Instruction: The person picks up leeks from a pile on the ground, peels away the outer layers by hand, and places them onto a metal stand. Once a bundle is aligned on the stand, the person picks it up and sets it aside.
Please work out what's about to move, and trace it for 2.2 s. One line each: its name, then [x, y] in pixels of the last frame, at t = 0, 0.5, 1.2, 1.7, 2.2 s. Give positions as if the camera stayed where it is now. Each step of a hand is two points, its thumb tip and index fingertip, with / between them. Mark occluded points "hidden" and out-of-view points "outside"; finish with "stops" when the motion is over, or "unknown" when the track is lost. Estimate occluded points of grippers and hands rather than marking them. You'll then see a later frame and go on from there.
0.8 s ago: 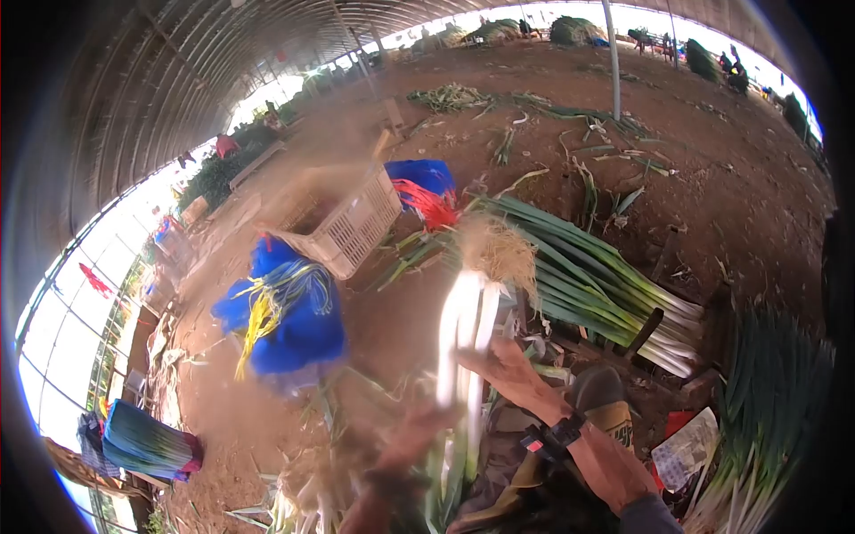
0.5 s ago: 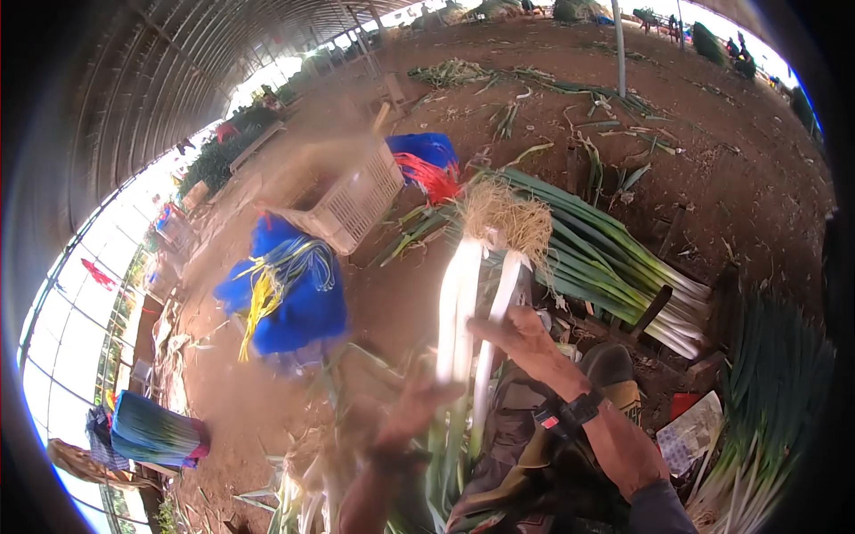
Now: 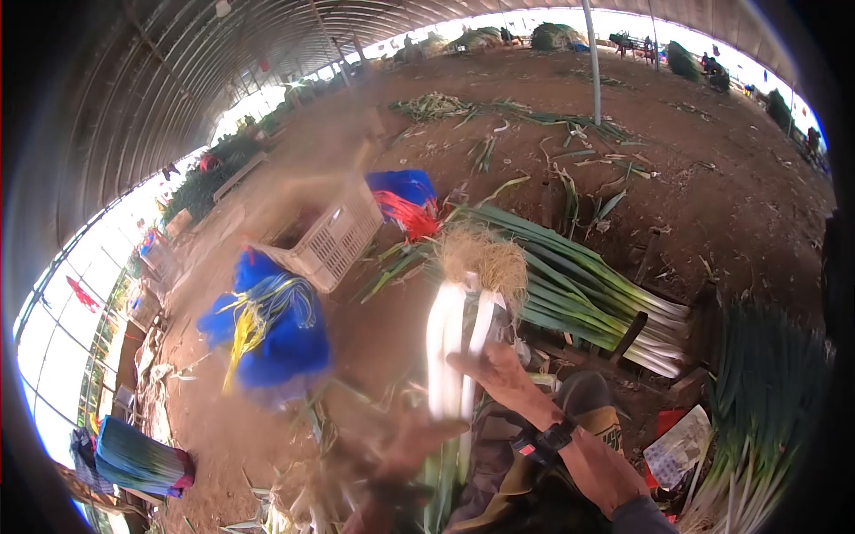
bunch of white leeks with roots: [457, 354] [442, 359] [466, 366] [451, 355] [417, 359]
left hand: [445, 431]/[450, 405] [439, 426]/[443, 398] [457, 430]/[465, 405] [478, 420]/[437, 403] [446, 412]/[415, 399]
right hand: [450, 360]/[468, 374] [453, 364]/[462, 374] [456, 356]/[449, 351] [436, 347]/[436, 338] [524, 346]/[521, 341]

